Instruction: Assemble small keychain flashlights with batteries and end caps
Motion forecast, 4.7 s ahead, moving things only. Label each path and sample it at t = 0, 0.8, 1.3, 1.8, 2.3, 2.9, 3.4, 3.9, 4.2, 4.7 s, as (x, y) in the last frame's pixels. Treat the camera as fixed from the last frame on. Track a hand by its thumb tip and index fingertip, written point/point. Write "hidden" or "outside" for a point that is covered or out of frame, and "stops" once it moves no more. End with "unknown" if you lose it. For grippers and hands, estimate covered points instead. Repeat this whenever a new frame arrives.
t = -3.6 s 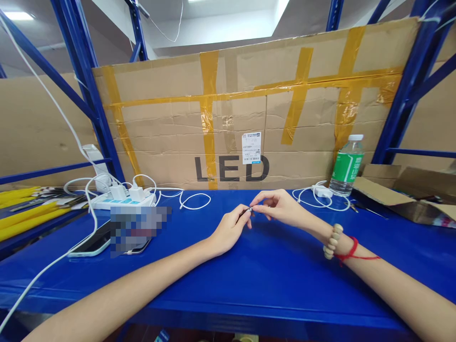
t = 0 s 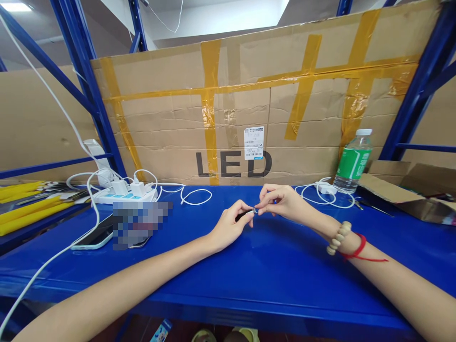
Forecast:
small black keychain flashlight: (247, 213) (242, 212) (242, 209) (243, 209) (241, 208) (238, 204) (242, 207) (244, 208) stops
left hand: (254, 212)/(254, 215) (250, 213)/(248, 217) (251, 210)/(250, 211) (253, 209)/(253, 208) (249, 206)/(256, 203) (245, 202)/(249, 204) (248, 206)/(253, 210) (248, 208)/(254, 212) (248, 208)/(250, 213) (250, 211)/(250, 214)
right hand: (256, 211)/(258, 212) (251, 211)/(253, 214) (250, 207)/(254, 213) (250, 205)/(256, 213) (251, 204)/(255, 207) (249, 203)/(249, 204) (250, 203)/(251, 206) (251, 207)/(252, 208) stops

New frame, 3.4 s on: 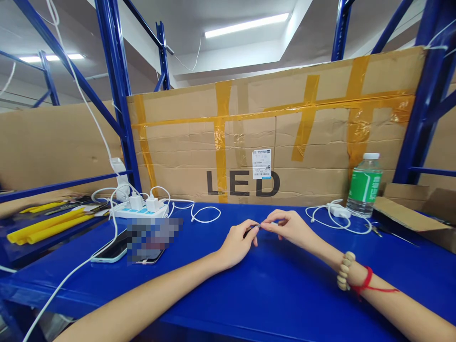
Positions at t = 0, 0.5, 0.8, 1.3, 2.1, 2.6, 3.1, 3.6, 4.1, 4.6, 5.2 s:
left hand: (258, 227)/(263, 231) (259, 228)/(265, 233) (259, 229)/(261, 234) (260, 232)/(260, 236) (259, 233)/(257, 239) (259, 232)/(258, 236) (261, 228)/(261, 229) (261, 229)/(268, 230) (260, 227)/(265, 230) (258, 225)/(264, 231) (261, 232)/(264, 242)
right hand: (261, 224)/(261, 227) (262, 228)/(262, 229) (260, 228)/(261, 229) (262, 231)/(261, 231) (258, 233)/(261, 239) (257, 231)/(264, 240) (260, 224)/(259, 232) (259, 228)/(270, 239) (260, 225)/(261, 226) (263, 226)/(260, 223) (264, 235)/(265, 235)

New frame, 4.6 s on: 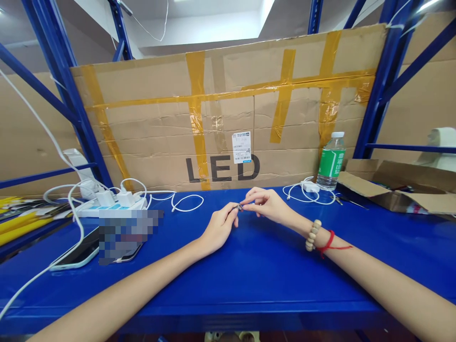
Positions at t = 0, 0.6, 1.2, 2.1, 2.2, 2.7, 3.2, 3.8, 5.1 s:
left hand: (238, 208)/(244, 213) (240, 214)/(244, 223) (240, 217)/(243, 220) (239, 211)/(243, 213) (238, 209)/(242, 212) (236, 208)/(241, 212) (235, 207)/(238, 215) (237, 209)/(240, 217) (239, 217)/(243, 227)
right hand: (242, 208)/(240, 206) (243, 217)/(245, 216) (238, 216)/(246, 219) (239, 210)/(246, 216) (238, 209)/(243, 215) (235, 208)/(241, 212) (238, 205)/(237, 206) (238, 210)/(239, 210) (243, 218)/(247, 218)

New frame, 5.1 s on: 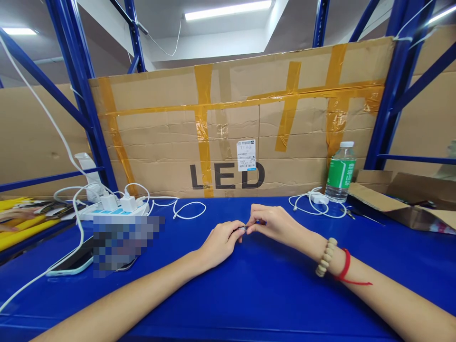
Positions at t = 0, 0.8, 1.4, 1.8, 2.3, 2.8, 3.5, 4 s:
small black keychain flashlight: (241, 228) (240, 223) (239, 224) (239, 222) (240, 222) (241, 222) (237, 221) (238, 216)
left hand: (243, 228)/(246, 239) (244, 224)/(247, 233) (243, 225)/(248, 231) (239, 223)/(242, 232) (239, 222)/(241, 233) (239, 222)/(244, 231) (243, 222)/(247, 228) (241, 217)/(245, 226)
right hand: (247, 229)/(250, 229) (241, 221)/(253, 228) (240, 223)/(250, 229) (245, 222)/(243, 221) (245, 222)/(242, 220) (247, 219)/(242, 221) (243, 211)/(243, 214) (245, 211)/(244, 214)

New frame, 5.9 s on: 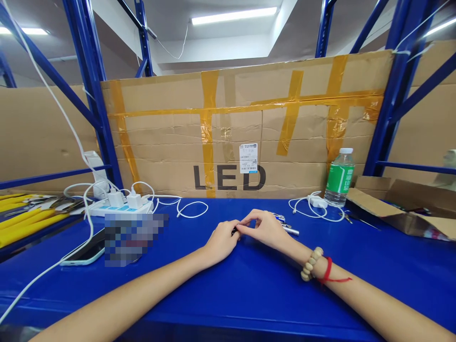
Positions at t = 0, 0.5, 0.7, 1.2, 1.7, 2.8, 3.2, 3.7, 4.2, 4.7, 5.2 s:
small black keychain flashlight: (234, 229) (235, 224) (237, 218) (237, 221) (239, 222) (243, 229) (242, 232) (239, 226) (236, 223) (239, 222) (236, 217)
left hand: (238, 230)/(245, 236) (241, 224)/(243, 231) (241, 219)/(244, 222) (245, 222)/(245, 220) (246, 225)/(250, 219) (248, 231)/(248, 233) (247, 233)/(247, 235) (243, 227)/(243, 231) (243, 225)/(248, 221) (245, 223)/(253, 218) (240, 217)/(245, 222)
right hand: (238, 226)/(239, 226) (241, 219)/(240, 223) (244, 212)/(244, 215) (245, 217)/(245, 220) (245, 221)/(248, 227) (249, 230)/(251, 229) (246, 231)/(248, 234) (241, 226)/(248, 232) (240, 218)/(248, 230) (243, 218)/(255, 228) (244, 217)/(243, 212)

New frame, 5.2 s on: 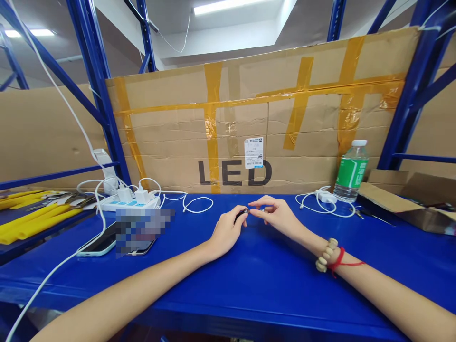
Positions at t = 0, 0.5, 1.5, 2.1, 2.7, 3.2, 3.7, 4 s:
small black keychain flashlight: (242, 212) (246, 214) (247, 217) (247, 221) (246, 220) (245, 219) stops
left hand: (246, 212)/(251, 217) (248, 214)/(252, 224) (252, 217)/(254, 225) (250, 222)/(252, 227) (249, 222)/(249, 226) (250, 220)/(251, 222) (251, 219)/(257, 219) (249, 216)/(255, 218)
right hand: (249, 211)/(248, 207) (253, 215)/(250, 211) (254, 217)/(253, 214) (250, 219)/(253, 223) (248, 218)/(254, 226) (248, 217)/(253, 224) stops

